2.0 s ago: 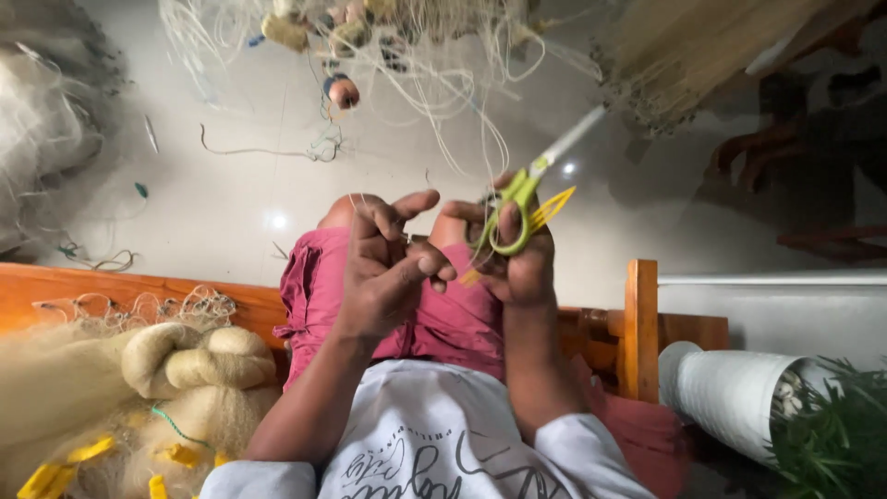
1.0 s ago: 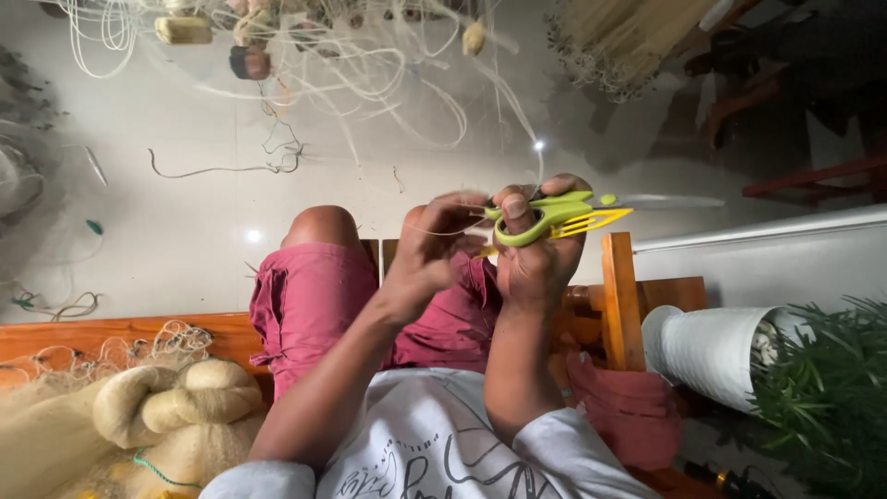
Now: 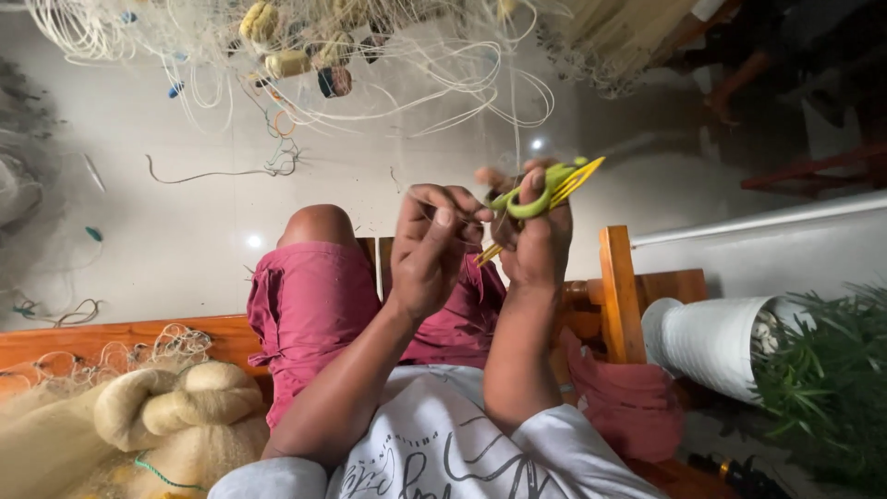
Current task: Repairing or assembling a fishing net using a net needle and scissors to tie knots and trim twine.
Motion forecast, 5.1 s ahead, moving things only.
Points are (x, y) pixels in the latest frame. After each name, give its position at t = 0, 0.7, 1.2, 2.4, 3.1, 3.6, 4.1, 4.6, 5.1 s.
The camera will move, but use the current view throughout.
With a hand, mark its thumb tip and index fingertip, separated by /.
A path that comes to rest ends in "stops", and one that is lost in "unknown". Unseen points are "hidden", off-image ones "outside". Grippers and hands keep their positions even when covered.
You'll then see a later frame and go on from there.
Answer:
green-handled scissors: (547, 183) (573, 193) (576, 207) (514, 242) (456, 285) (442, 286) stops
yellow net needle: (550, 202) (555, 219) (556, 230) (517, 271) (484, 304) (473, 303) (477, 304) stops
white fishing net line: (482, 211) (475, 214) (484, 212) (412, 201) (439, 205) (430, 204) (421, 202) (417, 205) (413, 208)
left hand: (446, 211)/(447, 209) (467, 225)/(439, 189) (452, 207)/(456, 208) (393, 182)/(401, 191) (410, 199)/(417, 204) (401, 204)/(411, 207) (392, 204)/(402, 207) stops
right hand: (537, 172)/(534, 170) (510, 190)/(548, 175) (509, 201)/(551, 188) (466, 276)/(478, 242) (455, 341)/(419, 316) (446, 335)/(441, 353) (450, 335)/(433, 319) (449, 333)/(434, 318) (438, 342)/(417, 306)

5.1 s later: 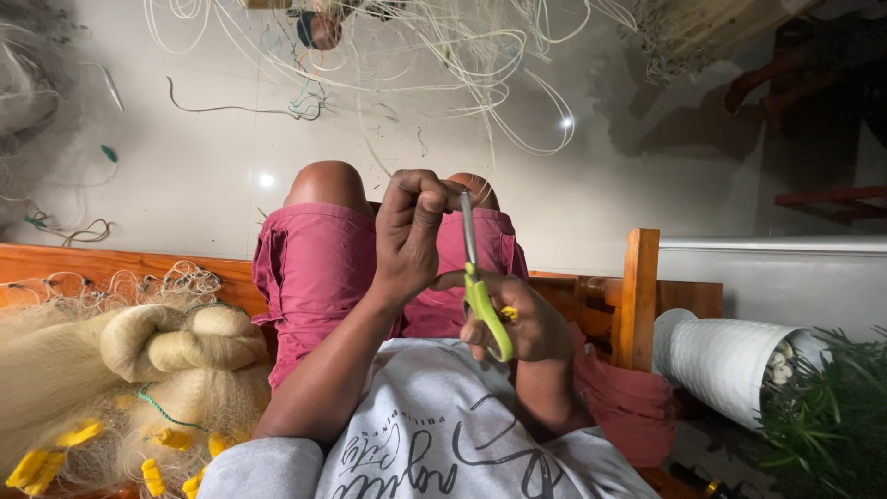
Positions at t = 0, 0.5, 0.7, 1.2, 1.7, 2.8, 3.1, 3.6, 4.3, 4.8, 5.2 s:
green-handled scissors: (475, 281) (587, 189) (602, 194) (645, 188) (642, 190) (429, 316) stops
yellow net needle: (507, 313) (573, 226) (585, 220) (622, 214) (627, 218) (480, 253) (434, 294) (604, 215) (655, 226) (653, 224) (663, 228)
white fishing net line: (460, 197) (483, 213) (499, 198) (539, 155) (524, 214) (399, 206) (413, 219) (378, 203) (354, 233) (339, 233) (331, 222)
left hand: (432, 195)/(444, 200) (445, 208)/(456, 213) (468, 197)/(474, 203) (457, 157)/(466, 148) (496, 217)/(488, 207) (353, 269)/(343, 215) (434, 330)/(406, 225) (388, 245)/(339, 203) (421, 261)/(394, 252) (409, 258)/(369, 244) (401, 247)/(361, 230)
right hand: (461, 340)/(443, 298) (537, 206)/(550, 175) (533, 183)/(578, 172) (589, 171)/(626, 164) (581, 202)/(617, 179) (480, 274)/(470, 263) (437, 301)/(429, 277) (667, 223)/(654, 186) (707, 225)/(686, 198) (705, 220)/(681, 203) (713, 224)/(693, 207)

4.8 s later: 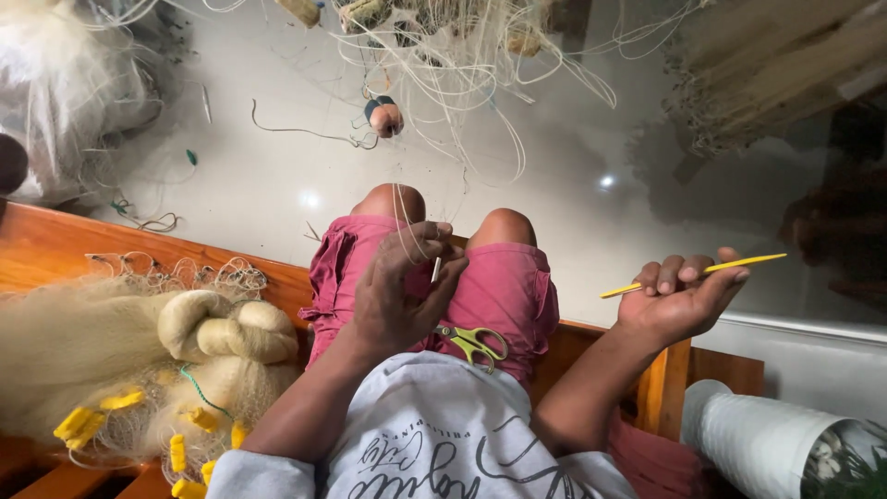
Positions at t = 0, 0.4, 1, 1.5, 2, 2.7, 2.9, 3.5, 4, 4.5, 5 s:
yellow net needle: (693, 273) (703, 281) (708, 287) (520, 287) (569, 253) (593, 234) (599, 232) (585, 224) (546, 244) (544, 258) (543, 255)
white fishing net line: (407, 236) (403, 225) (401, 217) (402, 230) (453, 249) (515, 218) (530, 212) (517, 217) (491, 230) (487, 238) (485, 238)
left hand: (463, 268)/(434, 247) (457, 257)/(430, 234) (452, 248)/(426, 225) (470, 281)/(430, 247) (443, 278)/(419, 254) (478, 199)/(485, 196) (474, 204)/(483, 208) (494, 215)/(464, 232) (476, 240)/(448, 259) (477, 246)/(447, 267) (478, 243)/(446, 267)
right hand: (746, 274)/(722, 256) (755, 282)/(735, 264) (754, 288)/(741, 269) (469, 298)/(486, 257) (516, 242)/(512, 237) (548, 222)/(541, 226) (555, 224)/(548, 230) (539, 217)/(531, 217) (506, 229)/(507, 223) (497, 241)/(500, 234) (501, 236)/(501, 230)

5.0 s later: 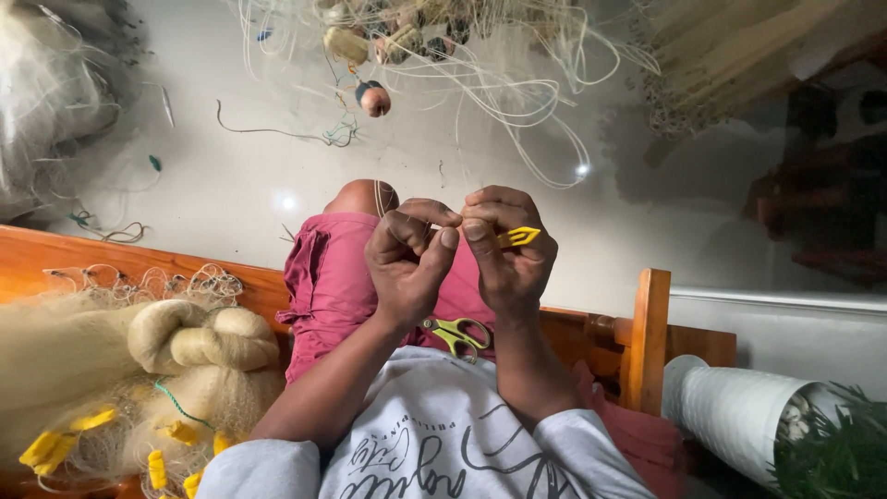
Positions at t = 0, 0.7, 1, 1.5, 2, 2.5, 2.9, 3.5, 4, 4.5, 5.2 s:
yellow net needle: (516, 238) (522, 245) (486, 220) (490, 218) (458, 390) (485, 208) (598, 231) (516, 292) (504, 257) (599, 312) (607, 312)
white fishing net line: (457, 225) (450, 223) (459, 226) (460, 230) (471, 192) (474, 193) (473, 192) (476, 196) (494, 222) (466, 200) (434, 172)
left hand: (452, 231)/(421, 256) (447, 225)/(414, 257) (454, 231)/(416, 254) (464, 234)/(424, 251) (462, 196)/(425, 213) (469, 195)/(426, 213) (465, 192)/(426, 210) (469, 197)/(434, 214) (493, 223)/(450, 232) (450, 194)/(418, 210) (405, 169)/(411, 190)
right hand: (473, 221)/(473, 215) (519, 286)/(487, 205) (488, 221)/(486, 202) (485, 237)/(503, 193) (452, 389)/(436, 382) (496, 222)/(489, 209) (575, 245)/(553, 203) (504, 294)/(483, 308) (497, 260)/(496, 275) (568, 308)/(554, 304) (624, 334)/(576, 286)

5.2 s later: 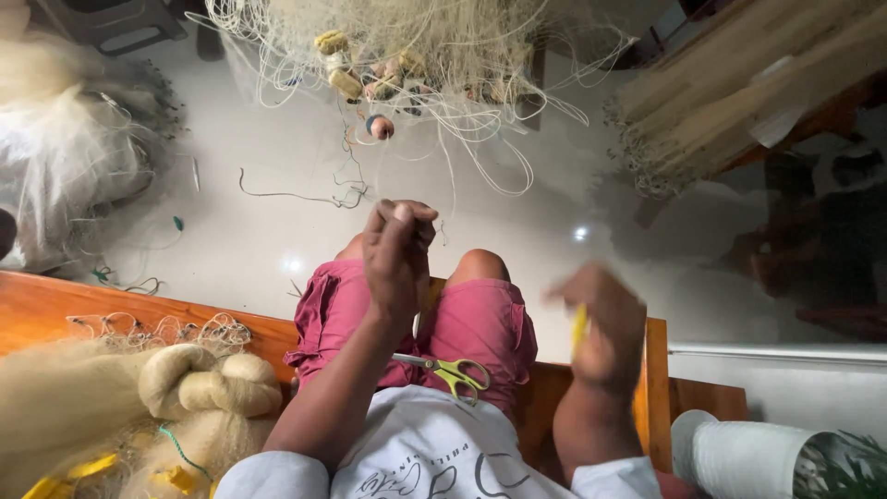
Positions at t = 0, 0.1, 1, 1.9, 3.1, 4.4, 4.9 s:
yellow net needle: (579, 327) (538, 252) (456, 257) (484, 362) (449, 235) (457, 199) (553, 183)
white fishing net line: (430, 215) (421, 214) (434, 231) (457, 218) (440, 229) (432, 245) (406, 251)
left hand: (406, 212)/(411, 229) (392, 206)/(389, 226) (429, 232)/(421, 251) (451, 219)/(411, 235) (423, 225)/(414, 243) (401, 225)/(395, 243) (371, 224)/(370, 245)
right hand: (592, 342)/(553, 307) (562, 264)/(530, 229) (449, 266)/(456, 242) (465, 367)/(484, 394) (462, 246)/(478, 205) (477, 220)/(431, 229) (533, 184)/(519, 193)

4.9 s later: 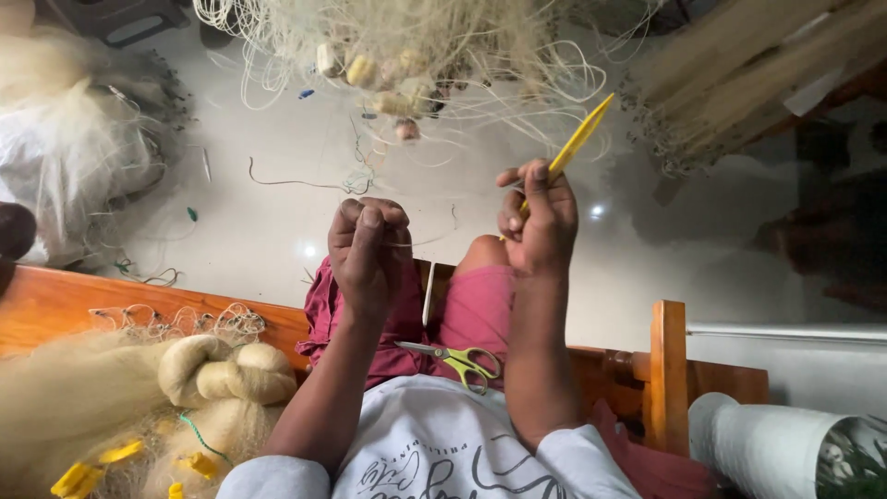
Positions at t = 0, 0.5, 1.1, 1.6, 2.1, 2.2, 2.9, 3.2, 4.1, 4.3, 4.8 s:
yellow net needle: (561, 164) (526, 239) (460, 350) (519, 259) (470, 210) (478, 211) (787, 353) (514, 344) (531, 288) (700, 316) (531, 292)
white fishing net line: (409, 238) (407, 224) (422, 209) (410, 213) (448, 237) (455, 238) (454, 225) (479, 227) (458, 234) (435, 229) (427, 239)
left hand: (371, 212)/(371, 233) (375, 218)/(375, 234) (417, 205)/(377, 227) (391, 206)/(371, 230) (409, 221)/(389, 242) (419, 221)/(399, 241) (451, 228)/(424, 243) (466, 232)/(437, 240) (443, 226)/(416, 241) (424, 226)/(398, 243) (414, 234)/(387, 245)
right hand: (540, 165)/(525, 174) (508, 247)/(493, 256) (446, 351)/(463, 378) (526, 273)/(501, 278) (486, 208)/(481, 212) (489, 217)/(495, 203) (767, 361)/(790, 336) (518, 354)/(490, 342) (519, 284)/(513, 268) (670, 317)/(649, 309) (514, 288)/(515, 315)

